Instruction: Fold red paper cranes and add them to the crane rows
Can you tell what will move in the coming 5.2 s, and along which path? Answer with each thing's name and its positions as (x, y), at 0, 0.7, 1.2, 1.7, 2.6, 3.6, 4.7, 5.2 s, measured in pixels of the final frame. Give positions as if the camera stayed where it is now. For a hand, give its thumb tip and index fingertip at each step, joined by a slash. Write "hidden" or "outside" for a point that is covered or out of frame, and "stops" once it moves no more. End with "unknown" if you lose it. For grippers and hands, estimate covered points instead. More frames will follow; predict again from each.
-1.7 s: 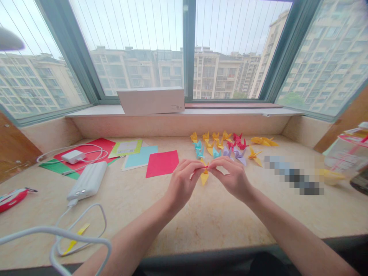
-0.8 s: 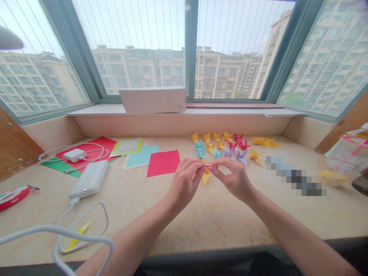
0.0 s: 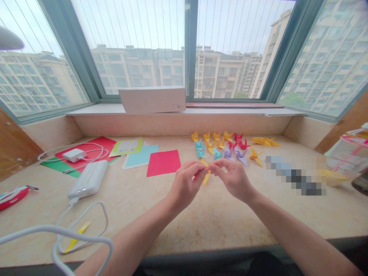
red paper crane: (203, 170) (199, 167) (202, 163) (204, 164) (203, 169) (206, 165) (219, 159) (218, 160)
left hand: (207, 171)/(208, 174) (201, 162)/(201, 163) (200, 162)/(195, 153) (207, 168)/(206, 166) (200, 162)/(200, 164) (207, 167)/(207, 171) (211, 170)/(209, 175) (211, 169)/(211, 176)
right hand: (210, 167)/(208, 171) (205, 169)/(201, 171) (209, 163)/(212, 173) (211, 164)/(205, 171) (208, 168)/(207, 171) (207, 169)/(203, 168) (227, 148)/(224, 157) (225, 149)/(221, 157)

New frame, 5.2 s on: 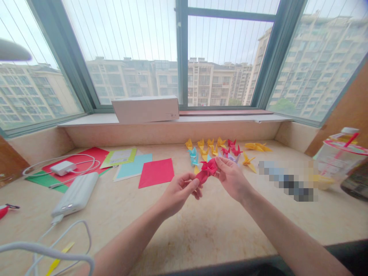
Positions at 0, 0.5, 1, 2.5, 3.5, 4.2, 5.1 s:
red paper crane: (208, 169) (203, 179) (205, 177) (199, 172) (206, 174) (201, 172) (270, 183)
left hand: (201, 178)/(202, 186) (206, 185)/(206, 191) (197, 175)/(196, 169) (198, 173)/(201, 185) (206, 187)/(208, 192) (206, 184)/(206, 192) (188, 173)/(184, 186)
right hand: (215, 157)/(212, 165) (207, 163)/(207, 173) (208, 163)/(212, 174) (206, 171)/(204, 173) (212, 162)/(212, 168) (204, 171)/(204, 172) (273, 178)/(271, 172)

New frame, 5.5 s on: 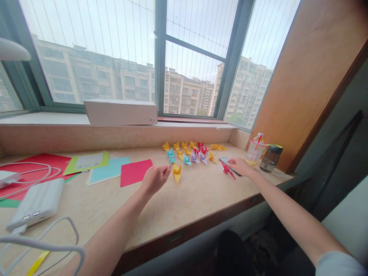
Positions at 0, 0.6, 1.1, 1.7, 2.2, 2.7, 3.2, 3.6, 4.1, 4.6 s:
yellow paper crane: (177, 174) (177, 174) (177, 174) (177, 174) (179, 171) (182, 171) stops
left hand: (171, 167)/(165, 180) (172, 168)/(166, 180) (169, 168)/(165, 178) (176, 171)/(172, 165) (178, 173)/(176, 167) (175, 172)/(173, 167) (173, 172)/(174, 169) (151, 168)/(150, 170) (139, 173)/(134, 176) (147, 174)/(137, 179)

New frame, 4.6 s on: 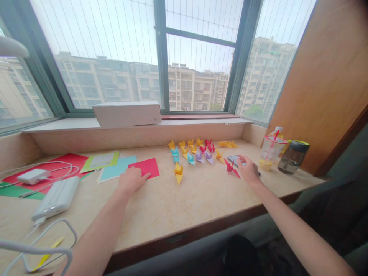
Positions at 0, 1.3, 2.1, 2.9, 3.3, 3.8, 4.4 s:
small red paper square: (143, 169) (174, 160) (177, 164) (176, 166) (175, 163) (176, 169) (178, 164)
left hand: (149, 173)/(141, 177) (158, 159)/(167, 160) (168, 162)/(171, 160) (164, 159)/(167, 161) (163, 160)/(166, 159) (164, 161)/(166, 157) (163, 160)/(160, 151)
right hand: (238, 159)/(237, 156) (178, 156)/(176, 158) (187, 154)/(185, 155) (190, 156)/(189, 153) (184, 159)/(184, 154) (186, 160)/(184, 159) (189, 154)/(194, 149)

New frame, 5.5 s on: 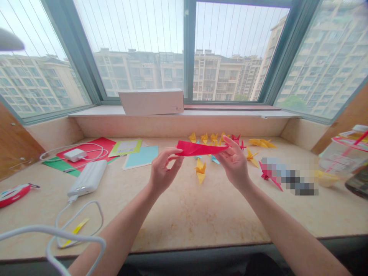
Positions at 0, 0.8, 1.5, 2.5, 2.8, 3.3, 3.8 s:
small red paper square: (200, 150) (198, 141) (201, 155) (197, 164) (196, 167) (196, 164) (198, 160)
left hand: (182, 159)/(182, 153) (188, 159)/(186, 155) (194, 161)/(193, 157) (182, 151)/(183, 151) (185, 154)/(181, 152) (182, 152)/(180, 156) (186, 154)/(183, 157)
right hand: (216, 154)/(221, 138) (214, 153)/(220, 145) (212, 154)/(213, 147) (215, 168)/(204, 168) (213, 168)/(202, 170) (203, 166)/(201, 164) (210, 156)/(212, 147)

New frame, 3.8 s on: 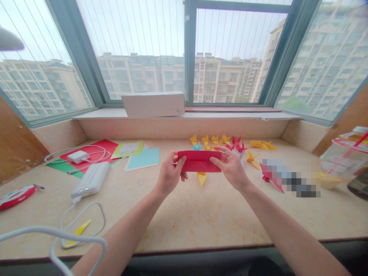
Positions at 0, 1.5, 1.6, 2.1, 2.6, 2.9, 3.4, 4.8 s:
small red paper square: (199, 161) (194, 163) (195, 165) (196, 163) (192, 160) (195, 162) (202, 167) (201, 169)
left hand: (187, 156)/(184, 158) (200, 166)/(199, 161) (202, 166)/(199, 162) (196, 161)/(194, 159) (194, 161)/(192, 159) (195, 163)/(194, 161) (189, 159)/(188, 158) (200, 168)/(201, 165)
right hand: (211, 157)/(213, 149) (204, 163)/(204, 155) (202, 164)/(201, 163) (206, 160)/(202, 165) (206, 163)/(197, 160) (202, 165)/(202, 153) (215, 160)/(213, 158) (206, 164)/(204, 161)

